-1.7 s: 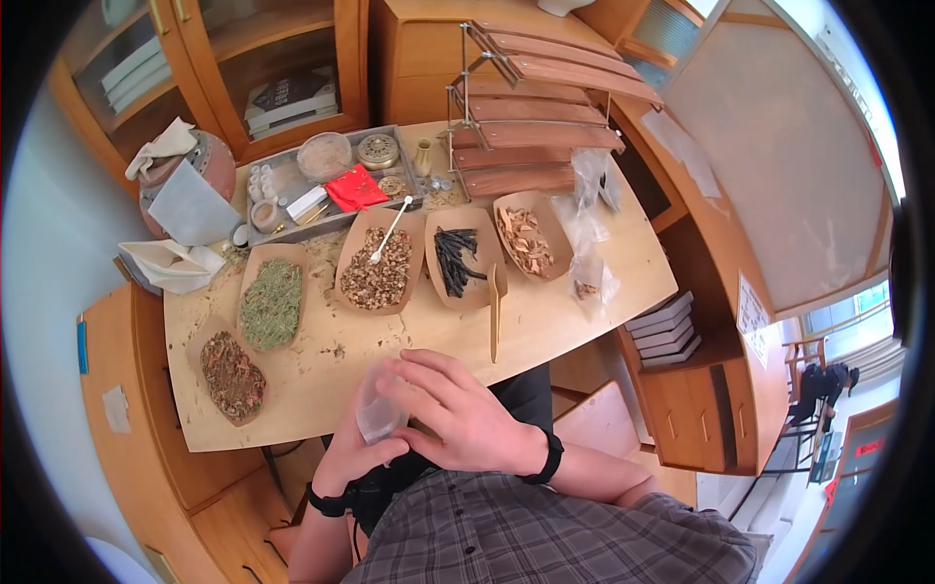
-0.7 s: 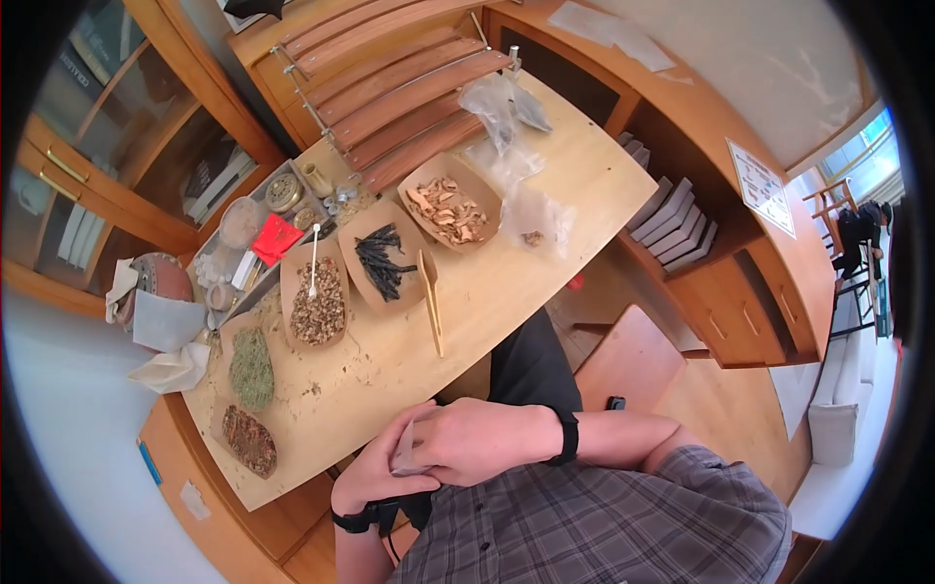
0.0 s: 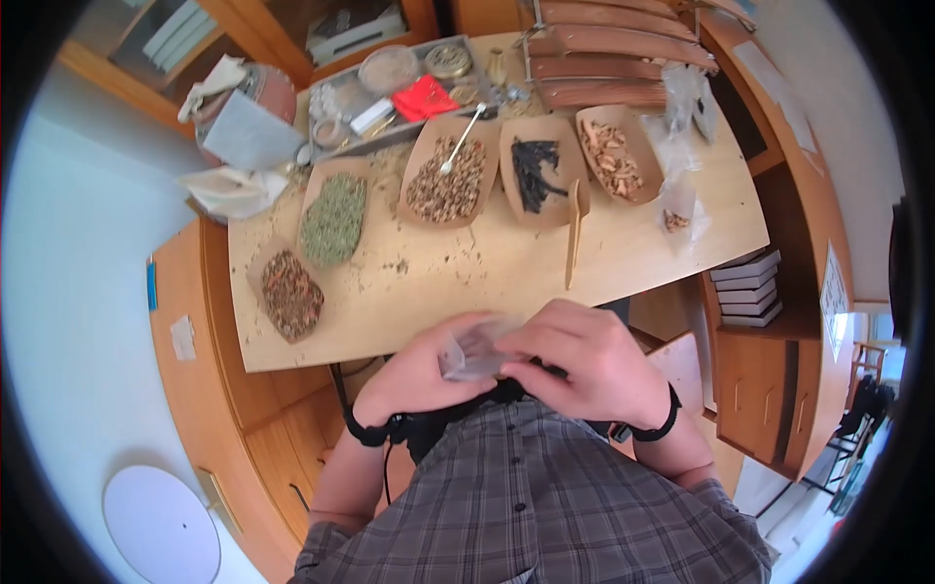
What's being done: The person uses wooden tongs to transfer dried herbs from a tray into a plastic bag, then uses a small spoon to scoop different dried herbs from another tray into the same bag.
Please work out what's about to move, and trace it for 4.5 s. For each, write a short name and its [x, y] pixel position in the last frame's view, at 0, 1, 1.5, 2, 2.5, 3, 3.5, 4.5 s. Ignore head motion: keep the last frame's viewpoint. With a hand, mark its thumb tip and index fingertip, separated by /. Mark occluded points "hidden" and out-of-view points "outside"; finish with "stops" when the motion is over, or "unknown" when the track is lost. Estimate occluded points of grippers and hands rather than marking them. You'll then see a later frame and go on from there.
small translucent plastic bag: [476, 350] [380, 292] [373, 292] [377, 293] stops
paper tray of chopped brown root pieces: [447, 174] [447, 174] [447, 190] [462, 247] stops
wooden tongs: [573, 232] [573, 232] [573, 232] [573, 232] [601, 203] stops
left hand: [492, 385]/[497, 318] [410, 310]/[378, 260] [404, 308]/[367, 260] [408, 309]/[365, 260] [409, 311]/[373, 263] [410, 311]/[373, 265] [404, 318]/[367, 268] [401, 320]/[368, 270]
right hand: [515, 370]/[512, 351] [454, 321]/[442, 281] [451, 304]/[440, 263] [495, 352]/[485, 314] [569, 295]/[576, 261] [520, 310]/[524, 281] [478, 315]/[483, 294] [490, 252]/[500, 234]

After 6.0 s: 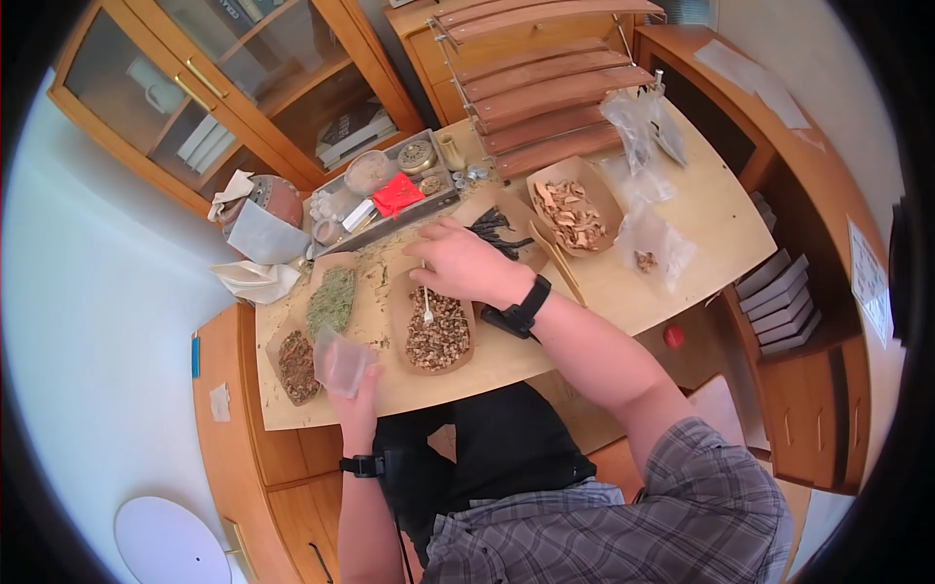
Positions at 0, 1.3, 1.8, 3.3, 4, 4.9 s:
small translucent plastic bag: [342, 362] [347, 367] [352, 358] [384, 352] stops
small white long-handled spoon: [425, 293] [405, 302] [428, 257] [428, 289] [412, 259] [431, 300]
left hand: [373, 368]/[345, 343] [379, 375]/[341, 343] [388, 367]/[339, 329] [410, 366]/[357, 329] stops
right hand: [418, 276]/[413, 257] [397, 288]/[390, 278] [416, 235]/[424, 230] [415, 258]/[416, 257] [412, 227]/[407, 229] [416, 273]/[414, 267]

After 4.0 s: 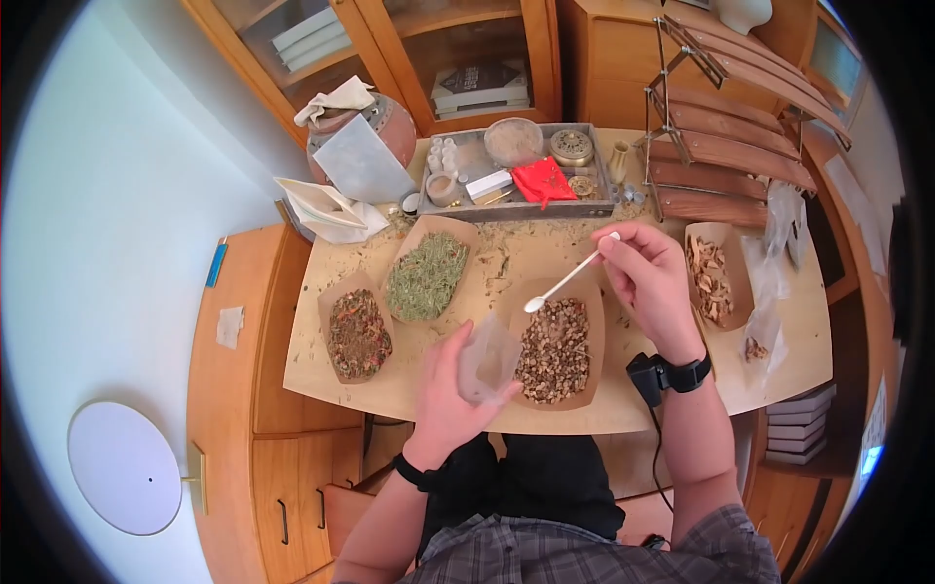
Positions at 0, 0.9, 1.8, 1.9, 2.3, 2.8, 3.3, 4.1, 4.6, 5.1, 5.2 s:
small white long-handled spoon: [571, 273] [558, 320] [560, 321] [563, 320] [560, 292] [560, 272] [545, 331] [553, 324] [534, 305] [567, 315] [556, 329]
right hand: [602, 242]/[589, 240] [568, 290]/[561, 279] [571, 282]/[564, 279] [574, 278]/[566, 274] [587, 256]/[573, 249] [601, 243]/[588, 239] [562, 293]/[555, 288] [571, 282]/[559, 279] [576, 273]/[565, 263] [587, 272]/[579, 261] [575, 290]/[566, 282]

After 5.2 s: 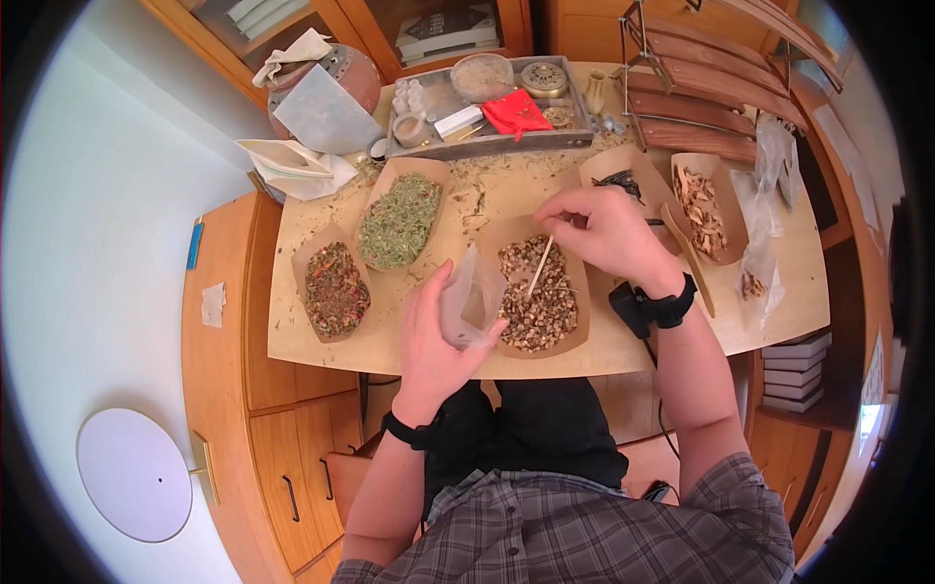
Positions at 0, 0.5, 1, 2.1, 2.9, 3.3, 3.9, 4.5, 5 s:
small white long-handled spoon: [541, 264] [534, 272] [539, 267] [550, 227] [536, 271] [538, 271] [520, 242] [517, 241] [512, 244]
right hand: [557, 221]/[547, 213] [543, 233]/[533, 230] [548, 224]/[535, 222] [577, 185]/[560, 177] [551, 234]/[536, 232] [554, 229]/[538, 230] [558, 199]/[542, 194] [549, 210]/[536, 199] [553, 211]/[541, 205]

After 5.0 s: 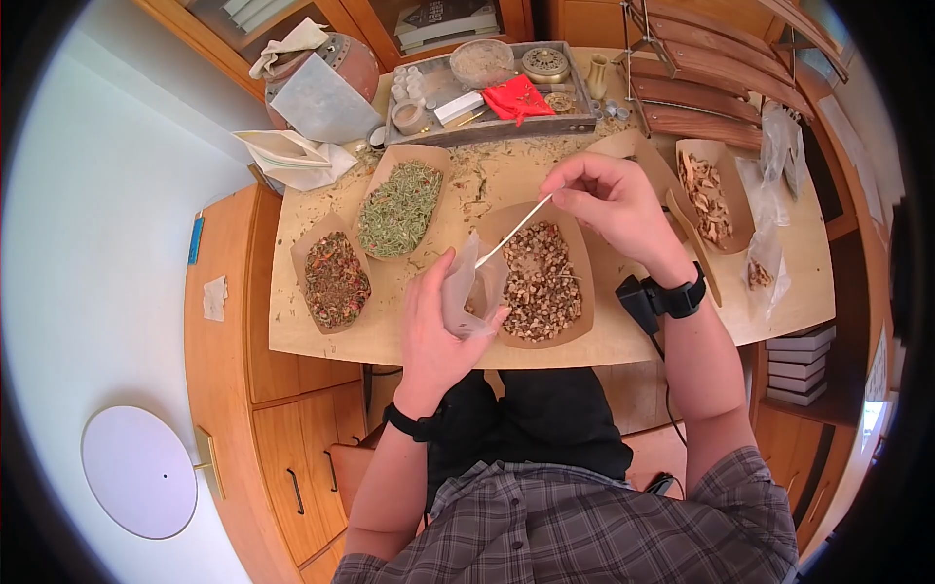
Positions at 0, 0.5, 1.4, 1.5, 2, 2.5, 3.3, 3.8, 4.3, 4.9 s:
right hand: [556, 197]/[543, 191] [556, 197]/[545, 195] [554, 200]/[544, 196] [552, 204]/[543, 200] [550, 205]/[540, 203] [548, 206]/[538, 203] [545, 209]/[536, 206] stops

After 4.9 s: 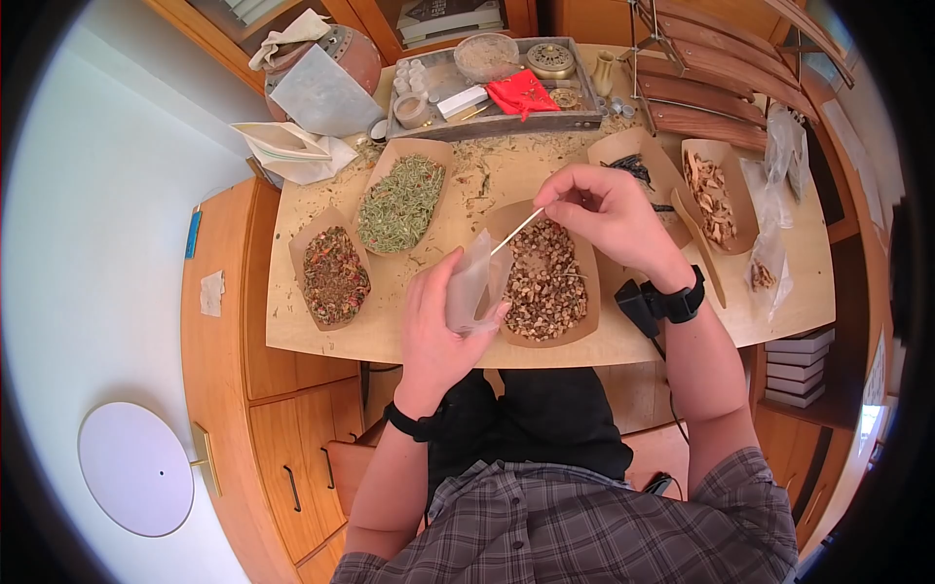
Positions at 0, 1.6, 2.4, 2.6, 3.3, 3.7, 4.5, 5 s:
right hand: [551, 210]/[541, 204] [547, 211]/[539, 207] [544, 215]/[537, 210] [543, 215]/[536, 210] [537, 223]/[529, 219] [536, 225]/[528, 221] unknown

